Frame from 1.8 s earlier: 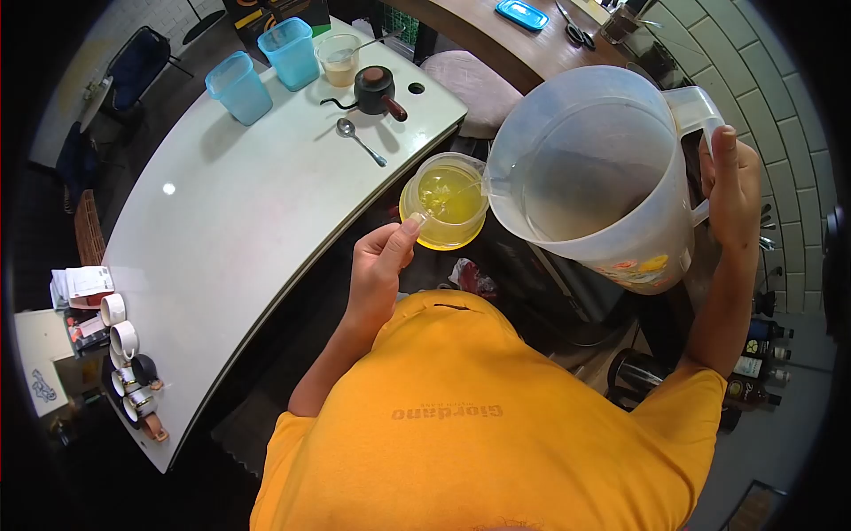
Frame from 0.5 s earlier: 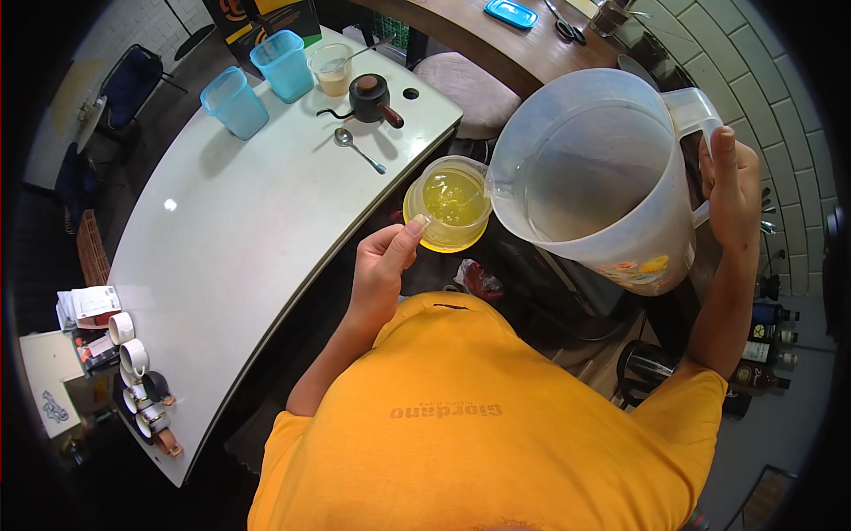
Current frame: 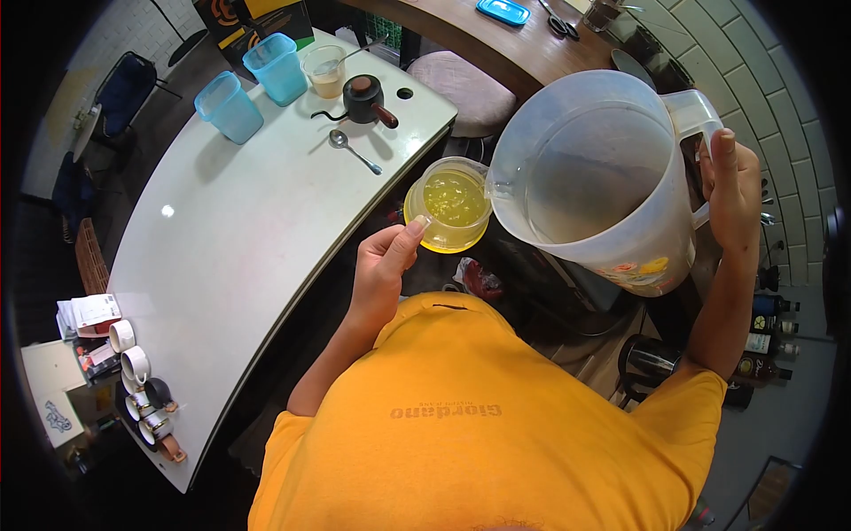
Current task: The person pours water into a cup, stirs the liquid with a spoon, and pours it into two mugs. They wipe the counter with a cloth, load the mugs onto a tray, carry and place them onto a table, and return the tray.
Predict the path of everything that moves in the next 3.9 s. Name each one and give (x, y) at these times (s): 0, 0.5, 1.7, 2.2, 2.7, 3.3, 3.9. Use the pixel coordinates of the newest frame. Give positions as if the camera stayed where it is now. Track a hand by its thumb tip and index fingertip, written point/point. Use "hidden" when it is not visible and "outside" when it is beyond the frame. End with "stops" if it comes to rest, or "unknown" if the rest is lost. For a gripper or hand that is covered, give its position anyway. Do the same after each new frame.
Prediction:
large translucent plastic pitcher: (602, 183) (607, 184) (627, 168) (642, 162) (647, 169) (652, 178) (643, 182)
small glass jug with handle: hidden hidden (488, 190) (515, 187) (537, 191) (530, 194) (509, 194)
right hand: (723, 129)/(707, 167) (725, 133)/(705, 166) (728, 119)/(718, 160) (733, 117)/(723, 155) unknown

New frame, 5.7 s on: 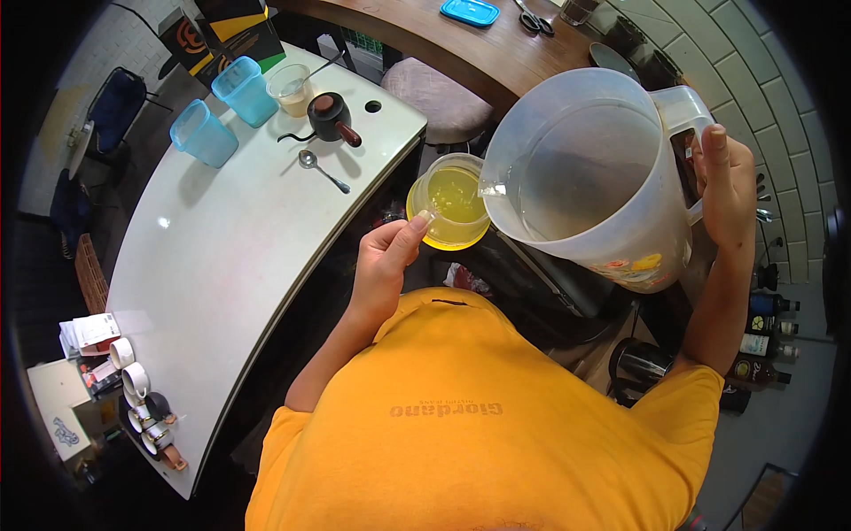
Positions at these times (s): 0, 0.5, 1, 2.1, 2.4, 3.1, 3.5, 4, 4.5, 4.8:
large translucent plastic pitcher: (594, 179) (599, 180) (610, 196) (679, 146) (663, 118) (656, 97) (646, 95) stops
small glass jug with handle: (448, 202) (452, 201) hidden (469, 205) (455, 209) (450, 204) (410, 210) (279, 250) (235, 249) (240, 239)
long metal spoon: (323, 171) (323, 171) (323, 171) (323, 171) (323, 171) (323, 171) (323, 171) (323, 171) (316, 173) (303, 167)
right hand: (712, 122)/(704, 171) (718, 126)/(701, 166) (728, 147)/(713, 188) (773, 185)/(740, 193) (751, 165)/(720, 174) (734, 146)/(705, 149) (697, 169)/(698, 173) (360, 194)/(368, 184) (329, 192)/(345, 192) (318, 160)/(321, 160)

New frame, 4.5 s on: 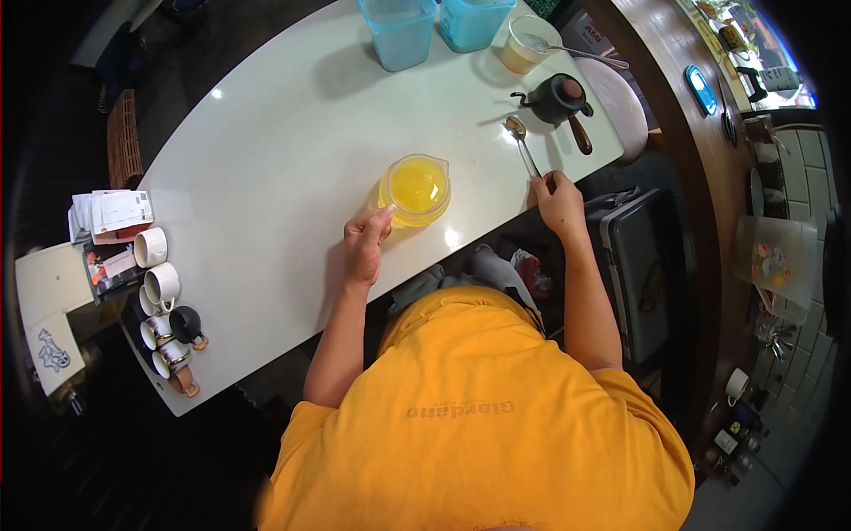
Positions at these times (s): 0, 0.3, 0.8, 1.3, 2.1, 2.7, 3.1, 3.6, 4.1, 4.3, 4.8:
small glass jug with handle: (415, 191) (422, 182) (440, 167) stops
long metal spoon: (525, 149) (540, 147) (533, 126) (460, 145) (442, 153) (438, 156) (450, 153) (456, 167) (447, 154) (458, 163) (454, 155)
left hand: (385, 212)/(377, 242) (393, 200)/(385, 230) (418, 187)/(413, 216) (431, 199)/(430, 201) (418, 209)/(412, 199) stops
right hand: (537, 178)/(546, 184) (567, 155)/(566, 154) (590, 128)/(574, 121) (470, 152)/(467, 143) (456, 152)/(451, 143) (456, 153)/(445, 146) (458, 151)/(452, 146) (455, 159)/(448, 154) (459, 154)/(450, 148) stops

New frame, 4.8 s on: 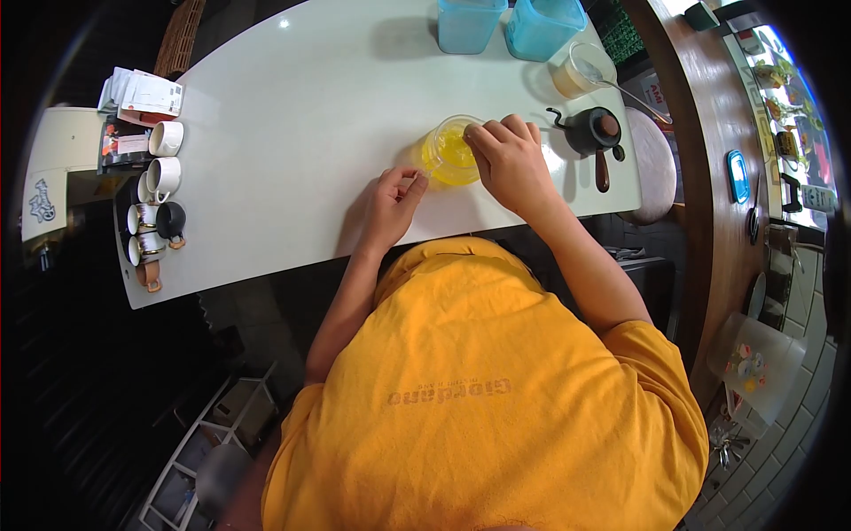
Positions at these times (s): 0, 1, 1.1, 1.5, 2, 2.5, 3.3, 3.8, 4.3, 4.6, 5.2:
small glass jug with handle: (453, 151) (453, 151) (453, 151) (453, 151) (453, 151) (453, 151) (453, 151) (458, 150) (468, 144) (464, 145) (471, 143)
long metal spoon: (468, 139) (501, 153) (538, 153) (558, 164) (544, 158) stops
left hand: (424, 180)/(421, 177) (440, 193)/(436, 190) (440, 193)/(436, 190) (437, 196)/(437, 189) (449, 197)/(450, 190) (441, 240)/(431, 245) outside outside/(222, 530) outside/(238, 530) (223, 472)/(224, 442) (159, 279)/(185, 264)
right hand: (477, 143)/(472, 135) (539, 190)/(535, 181) (561, 185)/(560, 176) (581, 188)/(578, 182) (565, 188)/(566, 187) (561, 186)/(568, 180) (521, 196)/(534, 188) (432, 197)/(462, 188) (486, 187)/(492, 193) (458, 192)/(487, 169) (491, 134)/(514, 124)

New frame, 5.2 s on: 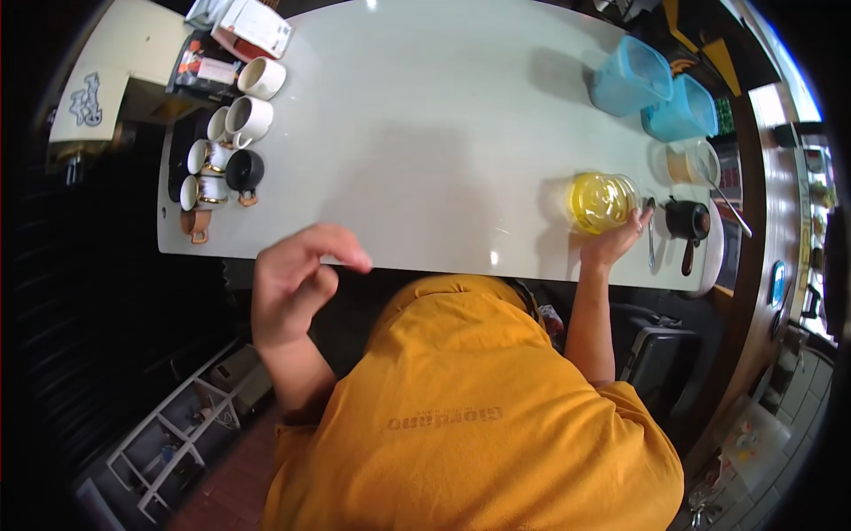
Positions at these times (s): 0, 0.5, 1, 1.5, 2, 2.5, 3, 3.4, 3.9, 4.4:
small glass jug with handle: (602, 203) (504, 161) (452, 153) (460, 172) (465, 174) (477, 186) (512, 180) (521, 185) (540, 184) (582, 151)
white mug with dark interior: (249, 118) (249, 118) (249, 118) (249, 118) (252, 117) (258, 117) (288, 126) (359, 164) (384, 168) (382, 179)
left hand: (324, 278)/(351, 259) (238, 208)/(249, 206) (228, 155)/(233, 158) (244, 115)/(243, 144) (244, 117)/(247, 138) (243, 126)/(246, 141) (264, 140)/(269, 153) (326, 161)/(334, 177) (357, 175)/(362, 194) (348, 192)/(351, 216)
right hand: (637, 210)/(646, 202) (534, 159)/(544, 132) (469, 141)/(477, 105) (483, 163)/(491, 128) (496, 169)/(497, 131) (511, 177)/(516, 143) (546, 178)/(547, 146) (562, 184)/(554, 151) (593, 187)/(577, 156) (638, 144)/(610, 114)

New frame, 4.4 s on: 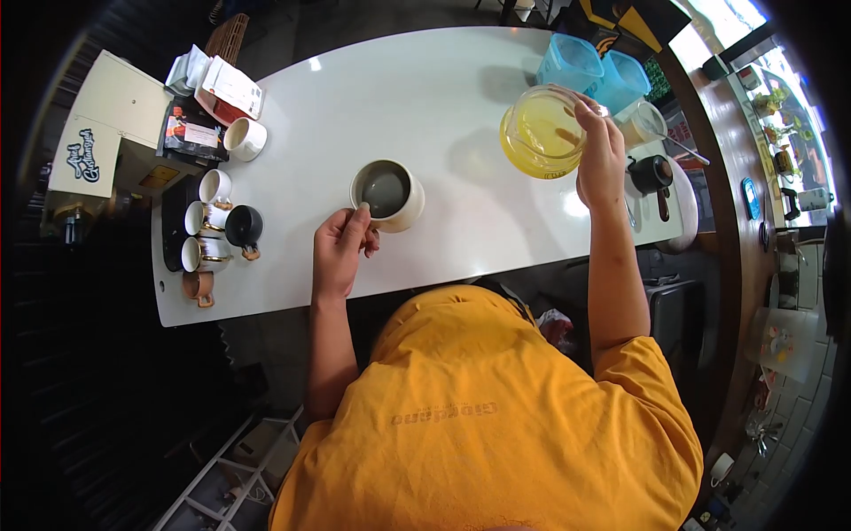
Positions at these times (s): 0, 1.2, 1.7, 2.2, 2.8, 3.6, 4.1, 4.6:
small glass jug with handle: (544, 133) (411, 112) (392, 119) (395, 121) (409, 115) (421, 118) stops
white mug with dark interior: (387, 195) (382, 213) (380, 214) (392, 212) (409, 207) (415, 206) (412, 205) hidden
left hand: (361, 208)/(367, 231) (334, 227)/(347, 258) (335, 229)/(349, 259) (347, 226)/(359, 257) (366, 221)/(375, 251) stops
right hand: (583, 105)/(557, 93) (412, 56)/(397, 43) (390, 67)/(378, 46) (389, 72)/(380, 46) (405, 66)/(396, 40) (422, 68)/(406, 36) (413, 70)/(393, 39) (423, 72)/(404, 37)

